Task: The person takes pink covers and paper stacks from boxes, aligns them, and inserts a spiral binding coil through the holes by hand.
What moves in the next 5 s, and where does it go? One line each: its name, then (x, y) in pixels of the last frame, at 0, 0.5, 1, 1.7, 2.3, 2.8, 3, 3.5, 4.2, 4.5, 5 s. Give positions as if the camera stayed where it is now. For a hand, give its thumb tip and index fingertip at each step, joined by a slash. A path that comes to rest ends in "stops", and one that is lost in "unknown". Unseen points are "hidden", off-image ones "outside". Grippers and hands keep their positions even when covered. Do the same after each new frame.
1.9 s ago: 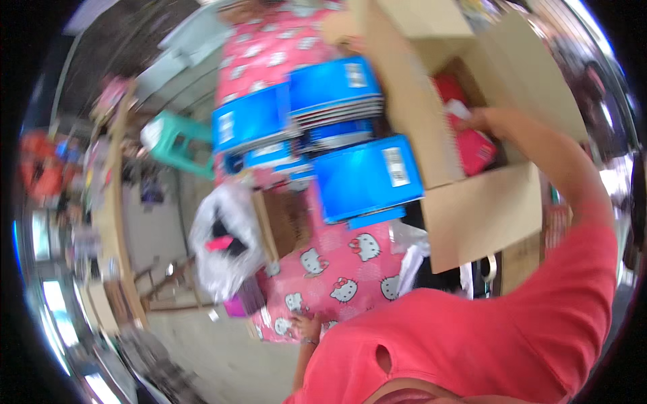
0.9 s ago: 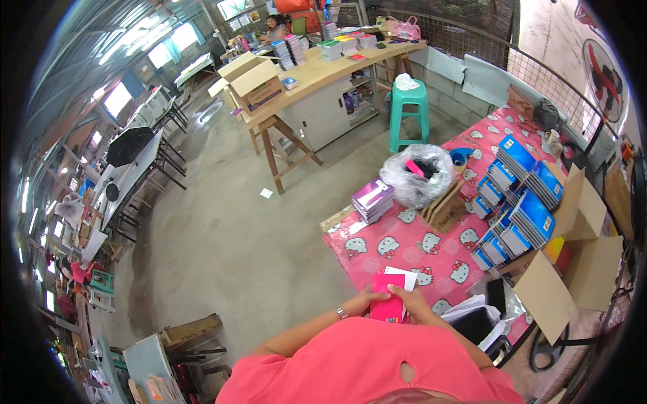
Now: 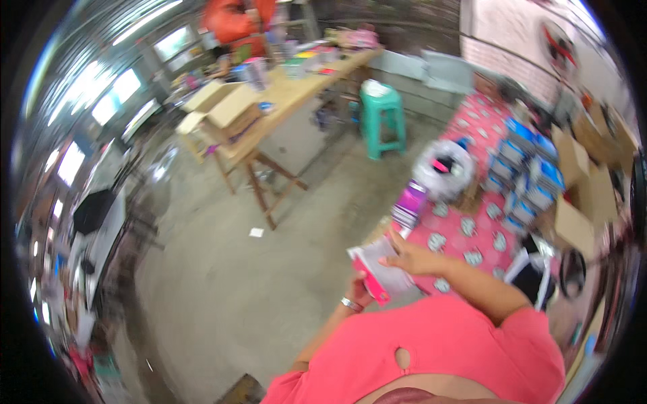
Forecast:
stack of pink covers and paper: (382, 271) (455, 252) (484, 196) (483, 189) (489, 193) (489, 190) (481, 193) (484, 190) (516, 206) (492, 243) (471, 261)
stack of pink covers and paper: hidden hidden hidden hidden hidden hidden hidden hidden (560, 225) (497, 247) hidden
left hand: (363, 271)/(378, 256) (427, 245)/(448, 236) (461, 196)/(470, 190) (462, 189)/(472, 187) (468, 193)/(477, 190) (471, 194)/(478, 192) (464, 197)/(470, 193) (465, 192)/(473, 189) (492, 202)/(505, 205) (474, 245)/(470, 241) (455, 290)/(451, 242)
right hand: (380, 263)/(392, 227) (607, 152)/(606, 148) (546, 221)/(546, 227) (531, 223)/(529, 226) (529, 220)/(533, 221) (531, 223)/(534, 224) (533, 224)/(536, 224) (532, 224)/(535, 222) (560, 226)/(559, 210) (492, 237)/(496, 234) (460, 296)/(482, 250)

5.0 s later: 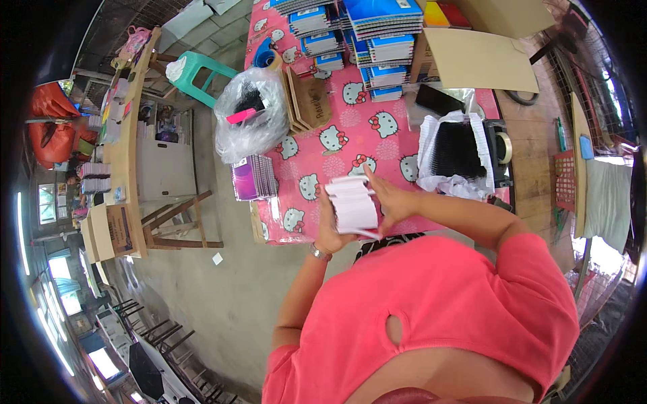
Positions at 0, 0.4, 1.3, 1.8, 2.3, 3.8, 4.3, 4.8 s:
stack of pink covers and paper: (353, 205) (352, 219) (351, 223) (383, 220) (384, 214) (384, 214) (384, 214) (395, 214)
left hand: (364, 234)/(321, 186) (363, 243)/(361, 210) (329, 229)/(347, 211) (376, 224)/(399, 200) (317, 254)/(312, 251) (230, 209)/(232, 205) (204, 200)/(195, 192) (353, 201)/(362, 193)
right hand: (377, 233)/(368, 164) (371, 242)/(360, 187) (364, 222)/(386, 199) (422, 238)/(420, 226) (435, 217)/(427, 203) (435, 215)/(427, 200) (405, 189)/(401, 175) (408, 195)/(387, 190)

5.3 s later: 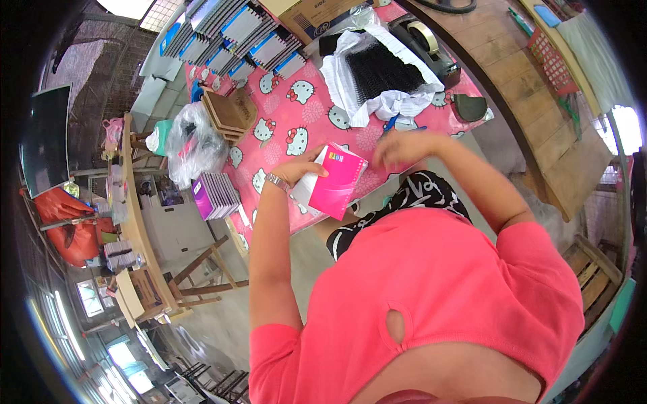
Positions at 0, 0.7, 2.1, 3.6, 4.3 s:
stack of pink covers and paper: (332, 182) (317, 166) stops
pink notebook: hidden (317, 175) (313, 180) (313, 189) (316, 182)
dark green rubber pad: (468, 107) (468, 107) (468, 107) (399, 103) (327, 154)
black spiral binding coil: hidden hidden hidden (358, 186) (339, 179)
left hand: (327, 173)/(334, 149) (337, 192)/(336, 177) (325, 183)/(319, 178) (335, 195)/(327, 184) (336, 189)/(319, 176)
right hand: (387, 167)/(375, 167) (358, 50)/(363, 49) (342, 163)/(331, 162) (401, 123)/(383, 105) (335, 172)/(322, 164)

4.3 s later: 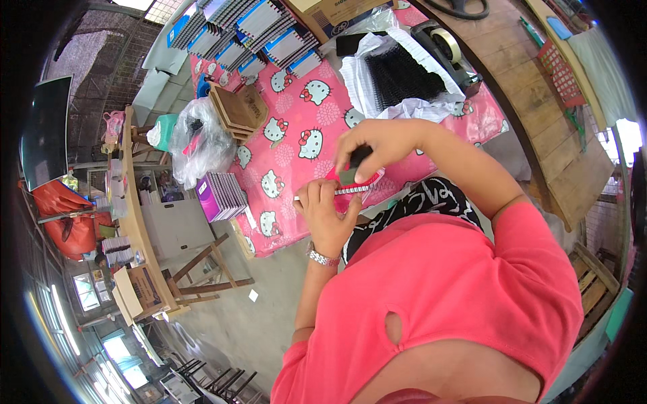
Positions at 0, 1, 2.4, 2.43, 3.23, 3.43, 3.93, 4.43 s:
pink notebook: (339, 192) (336, 189) (316, 173) (316, 172) (297, 207) (293, 211) stops
dark green rubber pad: (354, 164) (316, 174) (343, 133) stops
blue-handled cutting pliers: hidden hidden (327, 214) (327, 213) (413, 145) stops
black spiral binding coil: (362, 189) (339, 187) (309, 170) (309, 169) (307, 205) (308, 208) hidden hidden
left hand: (354, 197)/(338, 183) (324, 196)/(312, 189) (307, 209)/(299, 197) (306, 209)/(298, 197) (291, 212)/(283, 212) (354, 197)/(351, 188) (335, 189)/(332, 178) (344, 189)/(334, 182)
right hand: (358, 181)/(343, 172) (324, 183)/(309, 179) (340, 223)/(324, 200) (340, 224)/(324, 201) (401, 76)/(406, 74) (396, 71)/(398, 68) (382, 74)/(374, 67) (360, 174)/(350, 170)

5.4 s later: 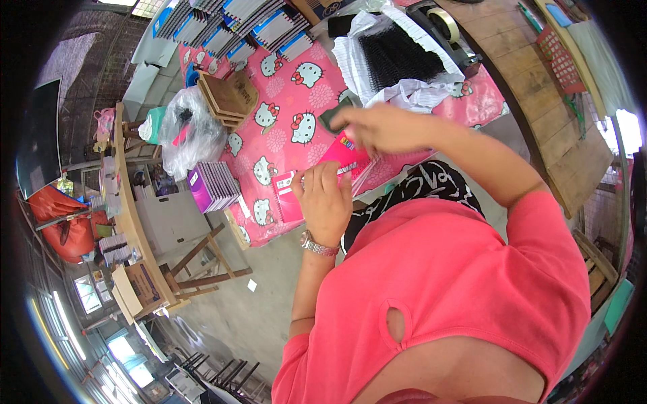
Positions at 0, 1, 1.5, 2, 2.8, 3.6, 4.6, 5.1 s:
pink notebook: (332, 170) (340, 175) (335, 174) (341, 168) (335, 165) (311, 143) (294, 195) (291, 195)
dark green rubber pad: (336, 115) (351, 152) (340, 148) (320, 155) (345, 108) (339, 106) stops
blue-handled cutting pliers: (418, 123) (418, 123) (418, 123) (418, 123) (418, 123) (338, 186) (409, 140) (409, 140)
black spiral binding coil: hidden (374, 169) (357, 170) (348, 170) (324, 156) (312, 136) (310, 191) (311, 185)
left hand: (346, 173)/(337, 164) (348, 178)/(333, 169) (343, 180)/(321, 172) (325, 183)/(312, 177) (307, 178)/(298, 169) (305, 182)/(295, 168) (293, 199)/(276, 180) (289, 200)/(279, 187)
right hand: (349, 138)/(343, 127) (361, 171)/(351, 169) (352, 174)/(338, 173) (334, 172)/(324, 166) (344, 117)/(343, 97) (353, 199)/(329, 169) (403, 71)/(405, 64) (402, 53)/(400, 37)

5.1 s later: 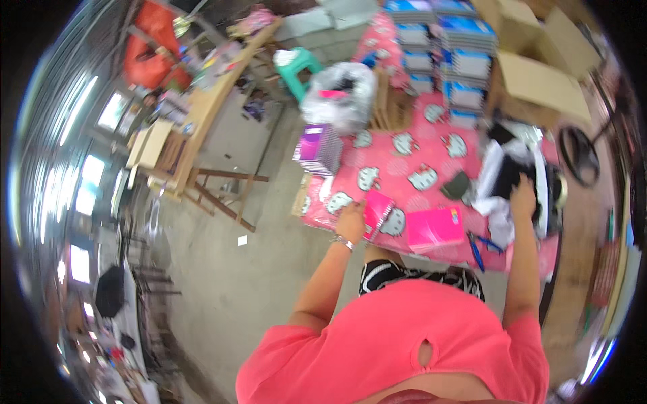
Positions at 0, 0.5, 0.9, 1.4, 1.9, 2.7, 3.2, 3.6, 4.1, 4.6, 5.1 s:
left hand: (360, 215)/(361, 200) (349, 248)/(353, 257) (346, 264)/(349, 275) (344, 282)/(348, 288) (282, 321)/(291, 323) (287, 263)/(289, 264) (263, 270)/(267, 273) (240, 287)/(244, 290) (235, 281)/(238, 284) (277, 281)/(278, 283) (293, 155)/(302, 160)
right hand: (515, 184)/(523, 173) (519, 178)/(524, 171) (508, 136)/(510, 128) (292, 158)/(285, 152) (273, 221)/(270, 212) (330, 224)/(329, 209) (340, 215)/(345, 205) (287, 232)/(296, 227) (283, 245)/(294, 245) (321, 260)/(333, 265) (370, 262)/(375, 270)

